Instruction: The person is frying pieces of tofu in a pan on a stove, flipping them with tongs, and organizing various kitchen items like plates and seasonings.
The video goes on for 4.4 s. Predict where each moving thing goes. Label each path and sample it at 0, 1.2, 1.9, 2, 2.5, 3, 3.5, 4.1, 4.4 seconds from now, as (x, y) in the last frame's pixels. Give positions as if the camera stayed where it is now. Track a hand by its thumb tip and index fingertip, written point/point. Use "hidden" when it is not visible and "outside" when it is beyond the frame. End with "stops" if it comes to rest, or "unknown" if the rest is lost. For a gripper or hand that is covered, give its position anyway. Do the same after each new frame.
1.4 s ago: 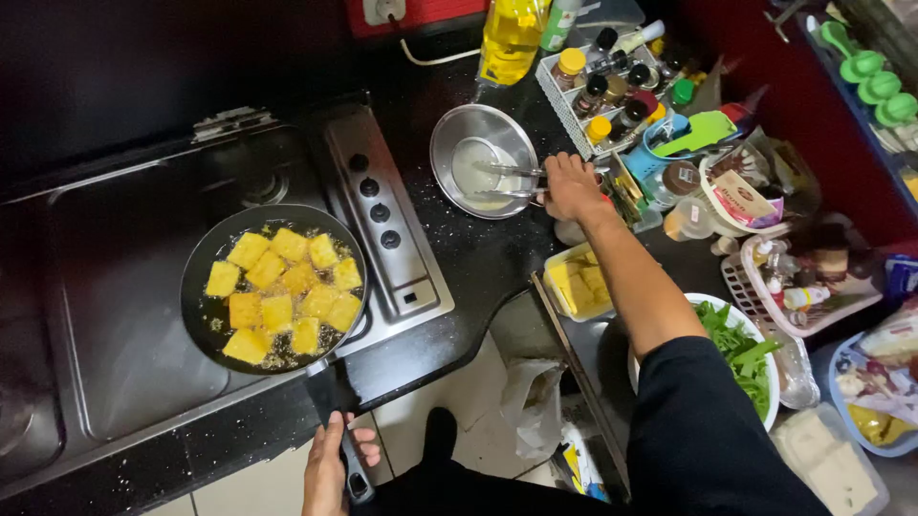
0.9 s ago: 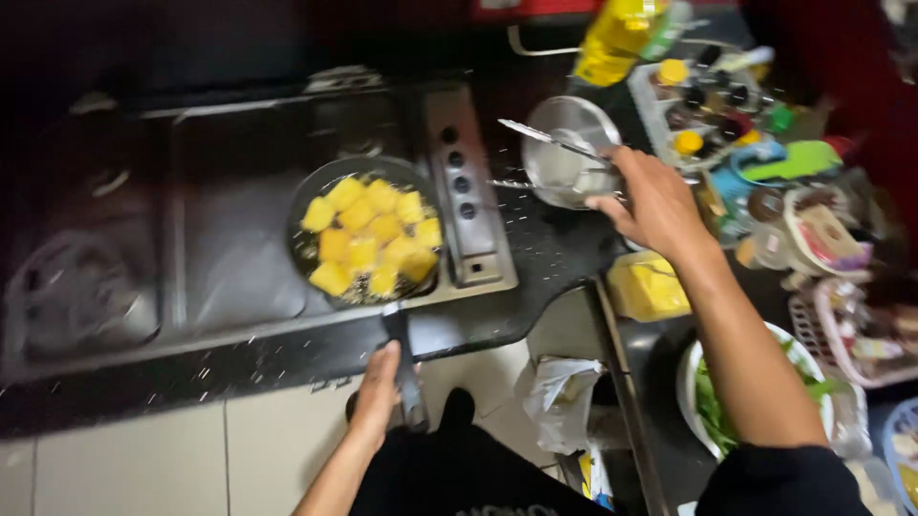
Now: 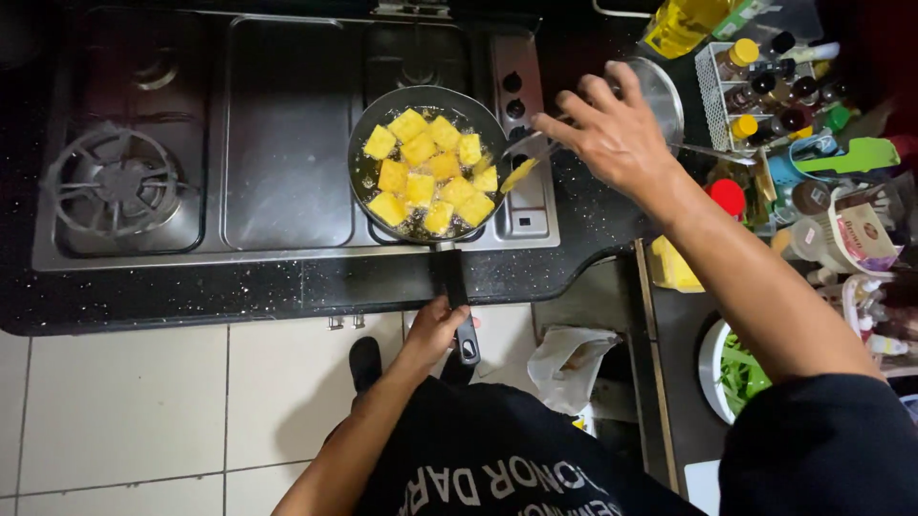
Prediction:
metal tongs: (528, 153) (514, 180) (517, 173) (524, 167) (485, 184) (467, 169) (430, 168) (417, 171) (406, 170)
golden tofu piece: (393, 176) (393, 176) (393, 176) (393, 176) (393, 176) (393, 176) (393, 176) (374, 164) (363, 161)
right hand: (574, 132)/(540, 117) (552, 172)/(539, 154) (569, 157)/(542, 143) (579, 150)/(550, 136) (533, 186)/(515, 158) (506, 187)/(507, 153) (454, 186)/(464, 158) (440, 196)/(463, 186) (429, 190)/(445, 174)

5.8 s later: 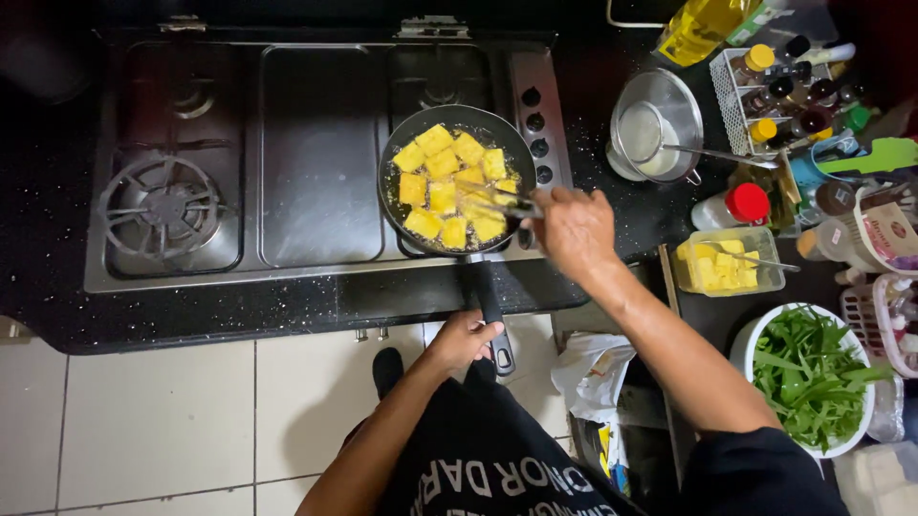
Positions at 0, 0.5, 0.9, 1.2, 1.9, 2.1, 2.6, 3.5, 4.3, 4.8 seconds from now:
metal tongs: (502, 204) (518, 166) (531, 168) (542, 173) (515, 202) (491, 210) (501, 219) (535, 199) (532, 186) (543, 164)
left hand: (501, 327)/(499, 329) (500, 315)/(502, 314) (477, 312)/(478, 314) (436, 304)/(434, 317) (413, 295)/(407, 312) (415, 298)/(408, 309) (417, 299)/(407, 308) (418, 305)/(405, 304) stops
right hand: (526, 226)/(536, 200) (543, 192)/(562, 172) (552, 201)/(572, 170) (561, 209)/(583, 176) (545, 220)/(547, 180) (518, 226)/(515, 186) (540, 235)/(534, 199) (577, 208)/(565, 173) (577, 183)/(556, 158) (588, 166)/(567, 137)

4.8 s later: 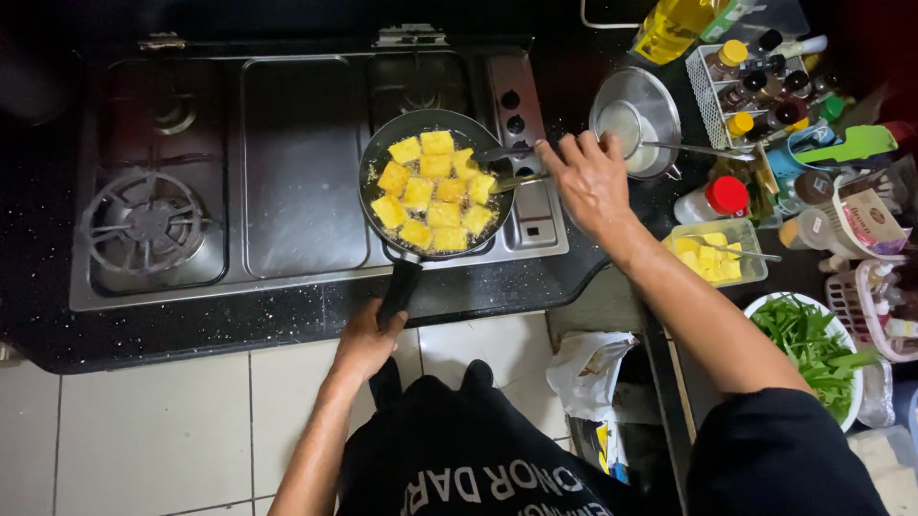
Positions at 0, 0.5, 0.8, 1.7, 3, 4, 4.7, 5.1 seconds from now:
metal tongs: (519, 166) (529, 157) (515, 183) (674, 144) (680, 158) (680, 158) hidden hidden
left hand: (404, 314)/(391, 313) (402, 308)/(386, 299) (394, 294)/(375, 283) (421, 283)/(400, 255) (411, 269)/(399, 270) (582, 362)/(591, 356) outside outside
right hand: (563, 167)/(542, 139) (559, 185)/(562, 138) (541, 209)/(554, 187) (677, 179)/(701, 162) (682, 232)/(720, 204) outside outside outside

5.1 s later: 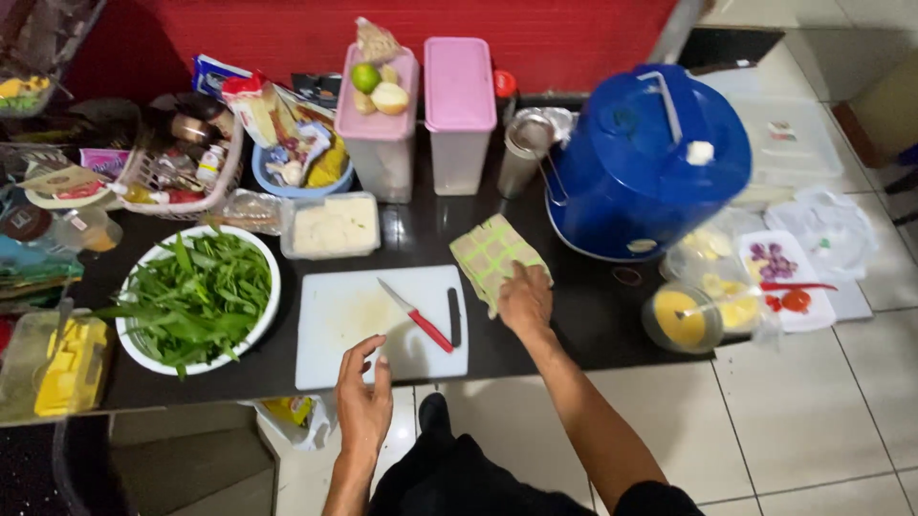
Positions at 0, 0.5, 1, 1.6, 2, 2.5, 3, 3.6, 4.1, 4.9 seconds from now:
green checked cloth: (498, 259) (437, 229) (425, 225) stops
metal fork: (713, 304) (713, 304) (713, 304) (713, 304) (713, 304) (711, 311) (693, 309) (687, 315) (691, 314) (694, 307)
left hand: (381, 359)/(380, 338) (320, 348)/(316, 332) (375, 303)/(372, 299) (498, 308)/(506, 300) (617, 337)/(614, 310) (655, 334)/(619, 312) (640, 324)/(620, 295) (640, 327)/(617, 300) stops
right hand: (506, 282)/(515, 261) (430, 246)/(424, 223) (428, 261)/(428, 255) (668, 420)/(672, 405) (756, 322)/(768, 301) (729, 300)/(715, 305) (717, 311)/(702, 311) (709, 308)/(692, 310) (709, 308)/(693, 311) (698, 284)/(691, 291)

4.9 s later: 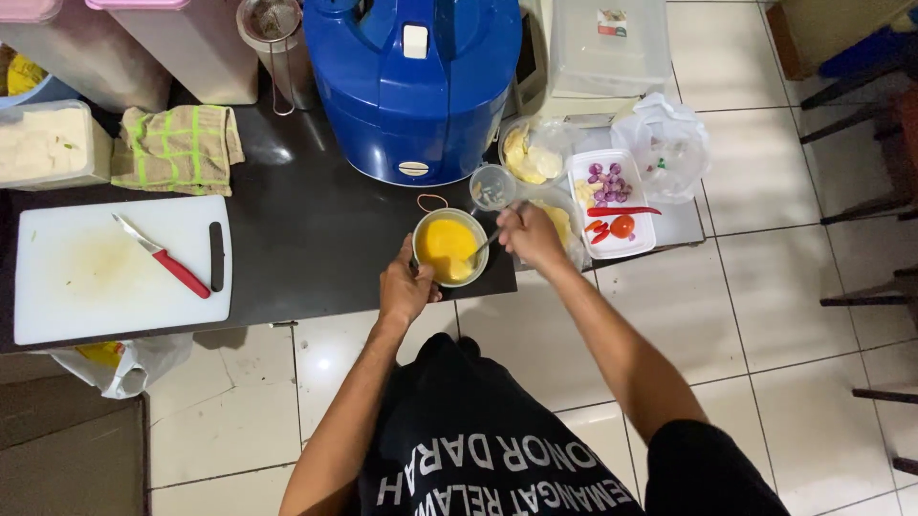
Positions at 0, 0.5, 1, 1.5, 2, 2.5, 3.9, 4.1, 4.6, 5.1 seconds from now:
bowl of beaten egg: (449, 248) (443, 251) (436, 244) (437, 245) (434, 246) (453, 253) (432, 279) (432, 279) hidden hidden
metal fork: (486, 244) (481, 249) (478, 245) (471, 246) (486, 247) (489, 248) (460, 306) hidden hidden hidden
left hand: (425, 266)/(408, 235) (419, 270)/(405, 239) (410, 266)/(392, 234) (413, 267)/(400, 231) (411, 264)/(396, 230) (428, 268)/(412, 240) outside/(190, 499) outside outside outside
right hand: (504, 217)/(500, 225) (512, 248)/(502, 248) (509, 239)/(496, 241) (501, 235)/(489, 238) (509, 237)/(498, 241) (514, 242)/(504, 244) (286, 441)/(265, 413) outside/(106, 493) outside outside

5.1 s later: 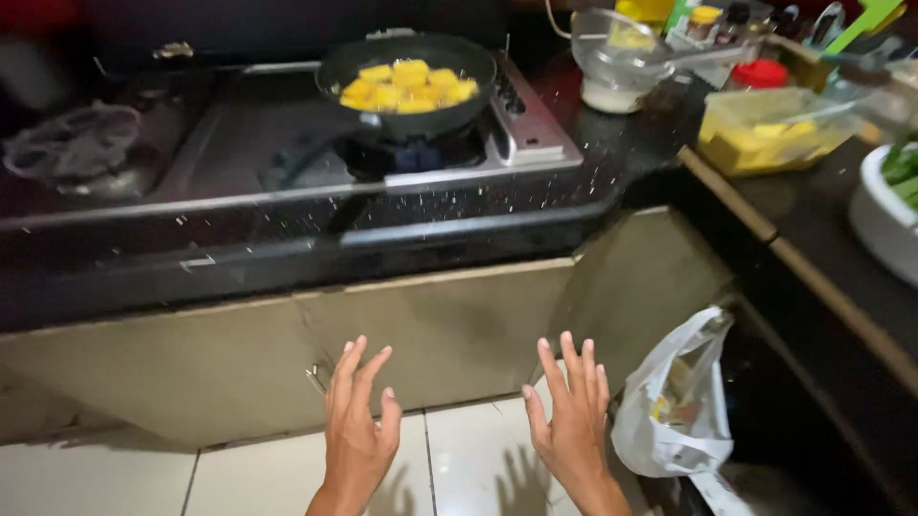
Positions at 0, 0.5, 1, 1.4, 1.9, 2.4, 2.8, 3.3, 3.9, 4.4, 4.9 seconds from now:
left hand: (385, 397)/(384, 354) (393, 422)/(392, 388) (365, 386)/(372, 351) (226, 305)/(260, 260) (232, 123)/(258, 79) (350, 123)/(352, 95) (331, 125)/(332, 106) (332, 113)/(335, 101) (333, 105)/(338, 95) stops
right hand: (527, 391)/(544, 345) (506, 411)/(518, 374) (498, 376)/(508, 329) (516, 268)/(531, 185) (571, 104)/(572, 71) (544, 116)/(537, 109) (519, 119)/(511, 111) (516, 123)/(511, 122) (516, 113)/(512, 110) (518, 115)/(511, 114) (519, 120)/(512, 120)

